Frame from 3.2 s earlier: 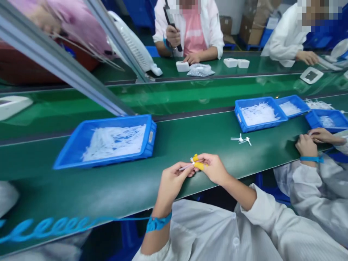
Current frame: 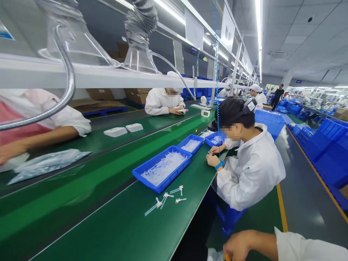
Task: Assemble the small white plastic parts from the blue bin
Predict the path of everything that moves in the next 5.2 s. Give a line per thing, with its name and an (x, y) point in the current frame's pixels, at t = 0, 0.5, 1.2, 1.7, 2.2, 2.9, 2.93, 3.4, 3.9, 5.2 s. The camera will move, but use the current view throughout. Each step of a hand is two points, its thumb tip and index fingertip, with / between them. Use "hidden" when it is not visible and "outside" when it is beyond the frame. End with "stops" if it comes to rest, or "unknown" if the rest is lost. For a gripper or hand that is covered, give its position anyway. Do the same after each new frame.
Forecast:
white plastic connector with short tube: hidden hidden (173, 215) outside outside outside outside outside outside outside
right hand: outside outside/(218, 260) (180, 217)/(178, 214) outside outside outside outside outside outside outside

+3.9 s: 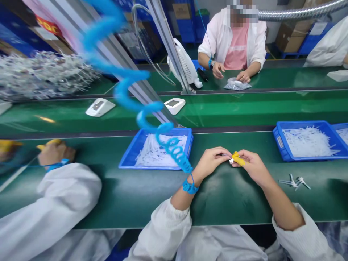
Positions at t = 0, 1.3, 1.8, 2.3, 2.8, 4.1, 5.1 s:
right hand: (233, 159)/(232, 159) (234, 156)/(235, 152) (232, 157)/(234, 153) (232, 157)/(234, 153) (232, 159)/(234, 156) (234, 158)/(233, 156) (237, 157)/(232, 154)

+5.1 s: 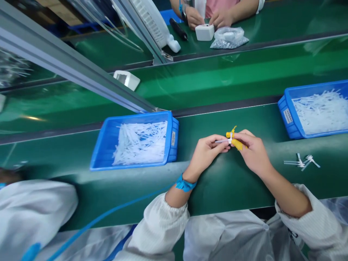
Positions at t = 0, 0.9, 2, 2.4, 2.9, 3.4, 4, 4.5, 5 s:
white plastic connector with short tube: (231, 140) (230, 140) (328, 164) (326, 160) stops
thin translucent tube: (222, 141) (221, 143) (322, 160) (322, 165) stops
white plastic connector with short tube: hidden (169, 184) (168, 192) (194, 204) (193, 169) (195, 167) (227, 141) (222, 137) (217, 135)
thin translucent tube: hidden hidden hidden hidden hidden (154, 127) (212, 135) (217, 138) (216, 137)
left hand: (231, 144)/(228, 142) (232, 143)/(228, 143) (177, 189)/(178, 180) (206, 194)/(205, 186) (156, 134)/(156, 129) (152, 127)/(158, 128) (218, 138)/(219, 131) (220, 137)/(221, 136) (218, 138)/(221, 139)
right hand: (234, 142)/(227, 138) (230, 142)/(228, 140) (328, 177)/(329, 158) (207, 198)/(207, 176) (197, 166)/(201, 158) (199, 164)/(201, 158) (227, 142)/(225, 131) (222, 137)/(223, 132) (219, 139)/(220, 134)

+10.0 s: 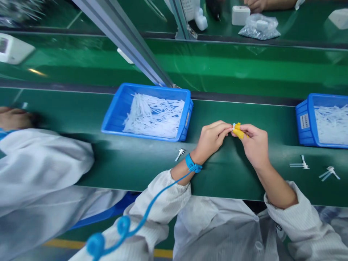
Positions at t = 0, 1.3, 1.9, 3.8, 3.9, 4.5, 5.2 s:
white plastic connector with short tube: (234, 128) (309, 164) (255, 173) hidden hidden hidden hidden
thin translucent tube: (228, 129) (296, 157) (249, 167) hidden hidden hidden hidden
white plastic connector with short tube: (180, 154) (180, 154) (195, 153) hidden hidden hidden (231, 124)
left hand: (231, 129)/(234, 131) (206, 155)/(204, 133) (192, 157)/(197, 148) unknown
right hand: (235, 130)/(233, 130) (314, 172)/(312, 165) (269, 184)/(259, 176) unknown

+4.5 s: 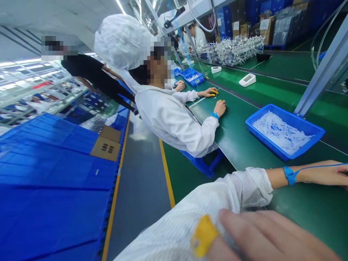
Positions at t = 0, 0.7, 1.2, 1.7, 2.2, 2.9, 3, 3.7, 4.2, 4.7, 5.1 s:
thin translucent tube: hidden hidden hidden hidden hidden (283, 143) (283, 142) outside outside outside outside

